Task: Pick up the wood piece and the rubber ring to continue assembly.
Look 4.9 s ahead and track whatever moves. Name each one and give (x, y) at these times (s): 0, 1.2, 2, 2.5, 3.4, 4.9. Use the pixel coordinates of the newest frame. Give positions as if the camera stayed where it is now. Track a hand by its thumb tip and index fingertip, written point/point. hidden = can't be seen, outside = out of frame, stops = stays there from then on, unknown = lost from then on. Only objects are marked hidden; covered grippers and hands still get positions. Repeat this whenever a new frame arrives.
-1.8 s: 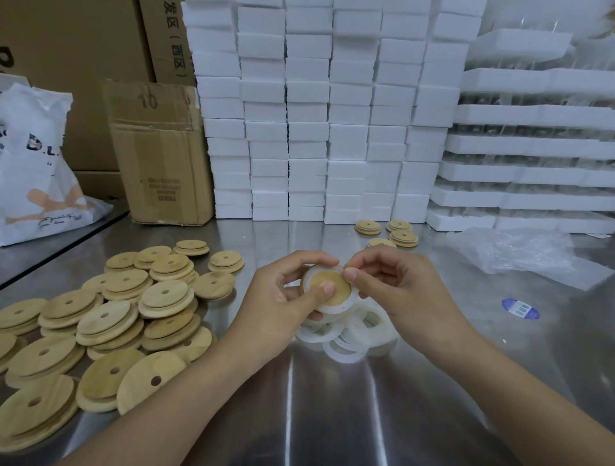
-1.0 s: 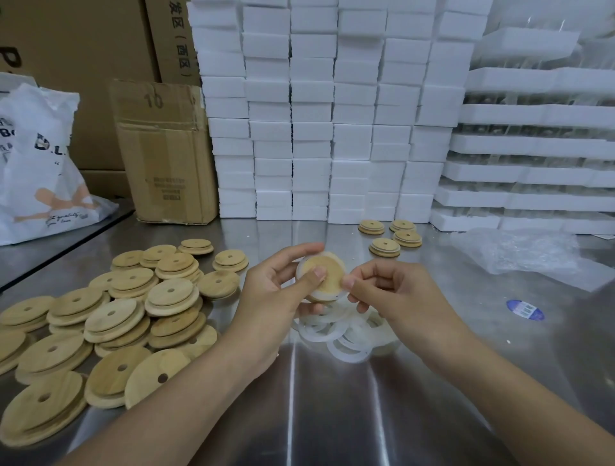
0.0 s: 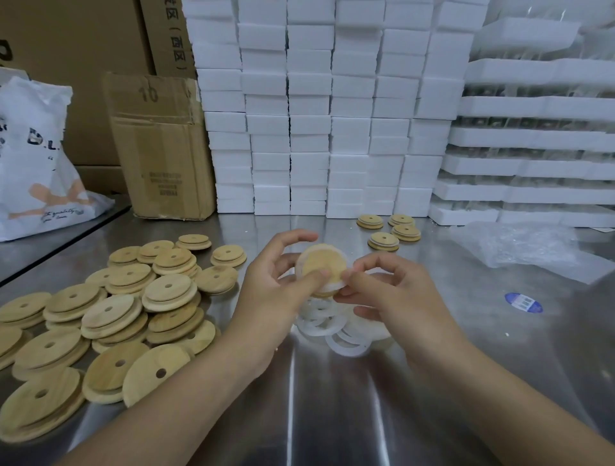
translucent white rubber ring: (322, 268) (319, 266) (330, 278) (318, 269) (325, 275) (334, 266)
left hand: (326, 268)/(315, 236) (326, 266)/(323, 230) (333, 267)/(330, 244) (323, 263)/(315, 241) (330, 269)/(330, 241) (333, 280)/(328, 260)
right hand: (343, 271)/(350, 277) (345, 271)/(344, 282) (353, 261)/(348, 273) (338, 273)/(340, 284) (350, 271)/(353, 283) (349, 273)/(352, 263)

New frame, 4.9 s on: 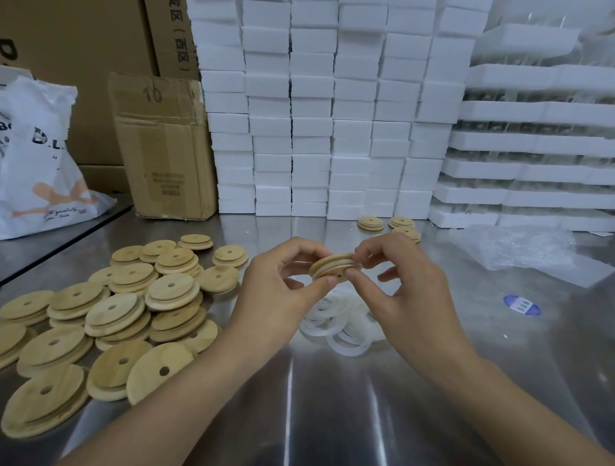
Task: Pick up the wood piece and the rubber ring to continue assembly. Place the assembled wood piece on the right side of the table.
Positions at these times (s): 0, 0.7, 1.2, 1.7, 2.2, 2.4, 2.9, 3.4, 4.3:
round bamboo lid: (334, 266) (347, 264) (412, 281) (407, 250) stops
translucent white rubber ring: (335, 267) (348, 267) hidden hidden hidden hidden hidden hidden hidden
round bamboo lid: (218, 279) (218, 279) (218, 279) (218, 279) (218, 276) (291, 286) (296, 289) (296, 270) (313, 259)
left hand: (334, 281)/(330, 261) (337, 272)/(334, 254) (332, 289)/(341, 285) (325, 289)/(337, 291) (272, 289)/(275, 277) (283, 282)/(293, 267) (298, 294)/(300, 277) (302, 278)/(294, 248) (313, 271)/(320, 266)
right hand: (350, 274)/(354, 264) (338, 291)/(349, 239) (396, 286)/(415, 266) (395, 288)/(398, 269) (392, 289)/(394, 277) (393, 288)/(389, 278) (326, 321)/(320, 300) (357, 270)/(349, 276) (356, 267)/(356, 271)

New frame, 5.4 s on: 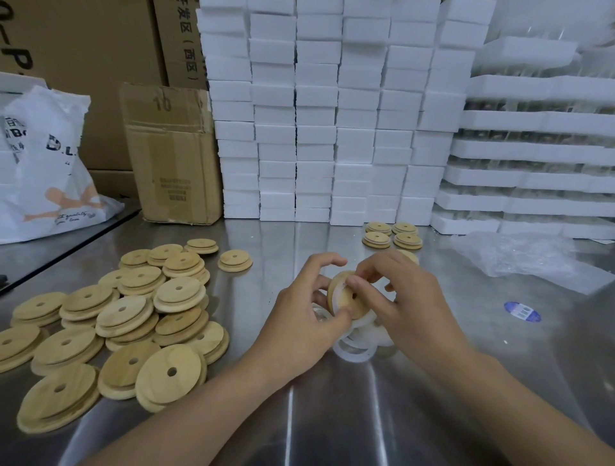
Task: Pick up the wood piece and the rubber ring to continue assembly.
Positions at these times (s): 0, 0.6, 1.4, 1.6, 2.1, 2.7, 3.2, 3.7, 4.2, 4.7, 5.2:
round bamboo lid: (350, 295) (353, 300) (357, 301) (357, 302) (355, 300) (342, 290) (336, 279) (340, 283) (343, 299) stops
translucent white rubber ring: (354, 298) (357, 301) (357, 302) (357, 301) (355, 298) (346, 294) (340, 284) (344, 282) (343, 298) (345, 297) (350, 294)
left hand: (353, 306)/(346, 258) (351, 309)/(352, 273) (350, 305)/(346, 271) (351, 303)/(348, 274) (347, 301)/(349, 271) (335, 292)/(339, 258) (329, 281)/(326, 260) (332, 284)/(332, 263) (341, 286)/(341, 272) (337, 282)/(341, 274) (338, 281)/(345, 267)
right hand: (352, 279)/(357, 286) (355, 273)/(364, 283) (358, 272)/(366, 284) (360, 272)/(365, 283) (364, 275)/(366, 282) (366, 276)/(369, 284) (360, 281)/(365, 285) (364, 274)/(365, 281) (357, 281)/(363, 289) (358, 280)/(363, 284) (363, 283)/(364, 287)

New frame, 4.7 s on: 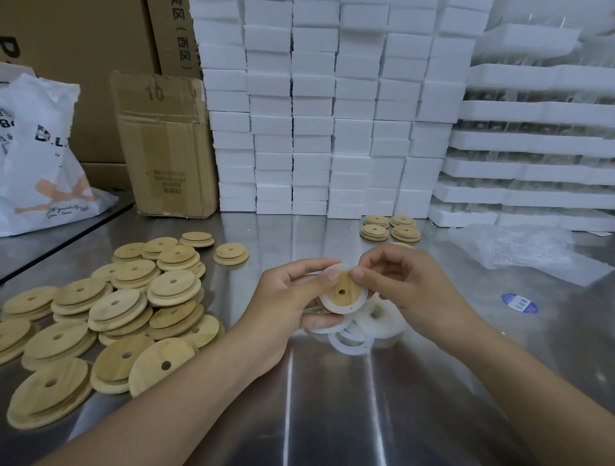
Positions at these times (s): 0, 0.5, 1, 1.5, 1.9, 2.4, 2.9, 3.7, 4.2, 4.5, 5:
round bamboo lid: (342, 289) (342, 289) (329, 278) (325, 272) (321, 271) (331, 281) (332, 278) (327, 280) (336, 289) stops
translucent white rubber ring: (342, 289) (347, 287) (333, 276) (327, 271) (324, 272) (330, 283) (333, 280) (328, 280) (337, 291) (338, 285) (337, 286)
left hand: (334, 274)/(338, 266) (335, 273)/(342, 260) (322, 262)/(328, 252) (317, 259)/(323, 248) (312, 257)/(316, 246) (333, 281)/(334, 241) (333, 276)/(336, 246) (339, 285)/(336, 245) (344, 292)/(350, 259) (343, 285)/(346, 252) (344, 284)/(340, 251)
right hand: (355, 272)/(360, 276) (361, 275)/(361, 279) (350, 279)/(354, 286) (344, 283)/(347, 293) (338, 286)/(341, 296) (353, 273)/(353, 280) (356, 268)/(354, 279) (352, 275)/(352, 278) (350, 270)/(351, 277) (356, 262)/(353, 266) (356, 266)/(354, 271)

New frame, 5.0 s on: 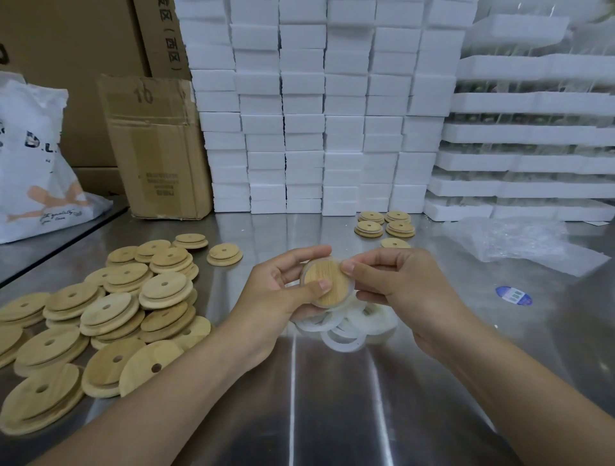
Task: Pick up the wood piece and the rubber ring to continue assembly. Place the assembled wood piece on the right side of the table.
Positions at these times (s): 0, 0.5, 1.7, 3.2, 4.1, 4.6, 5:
round bamboo lid: (327, 282) (316, 268) (316, 269) (390, 261) (390, 261) (390, 261) hidden
translucent white rubber ring: (327, 283) (315, 269) (316, 269) hidden hidden hidden hidden
round bamboo lid: (224, 254) (224, 254) (224, 254) (224, 254) hidden hidden (289, 254)
translucent white rubber ring: hidden hidden hidden hidden hidden (358, 289) (348, 281)
left hand: (334, 282)/(330, 249) (319, 269)/(317, 239) (322, 266)/(315, 233) (330, 306)/(338, 297) (260, 263)/(240, 253) (270, 231)/(255, 234) (262, 226)/(285, 244)
right hand: (346, 263)/(344, 268) (339, 268)/(340, 274) (338, 271)/(344, 271) (401, 279)/(401, 270) (329, 317)/(327, 299) (346, 281)/(343, 289) (356, 252)/(345, 247)

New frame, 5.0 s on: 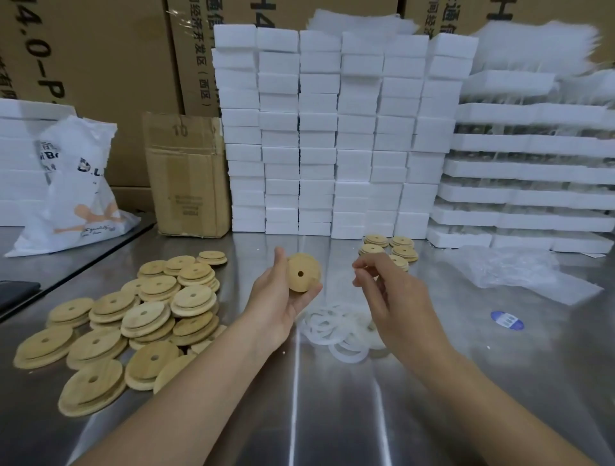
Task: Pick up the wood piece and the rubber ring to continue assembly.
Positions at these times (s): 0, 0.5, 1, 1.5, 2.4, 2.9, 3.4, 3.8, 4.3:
round bamboo lid: (303, 273) (324, 280) (347, 295) (347, 298) (354, 307) (355, 312) (352, 309) (347, 303) (346, 303)
translucent white rubber ring: (354, 299) (341, 288) (347, 294) (347, 299) (354, 308) (357, 311) (354, 306) (351, 300) (352, 299)
left hand: (280, 247)/(298, 264) (341, 290)/(342, 267) (352, 298)/(357, 281) (348, 306)/(353, 286) (350, 294)/(362, 287) (349, 298)/(360, 283) (346, 293)/(354, 283) (346, 297)/(351, 278) (345, 293)/(350, 277)
right hand: (361, 274)/(352, 269) (354, 279)/(347, 280) (355, 280)/(353, 281) (359, 284)/(353, 284) (360, 283)/(356, 289) (363, 286)/(360, 294) (364, 286)/(366, 292) (367, 288)/(369, 296) (370, 288)/(370, 296)

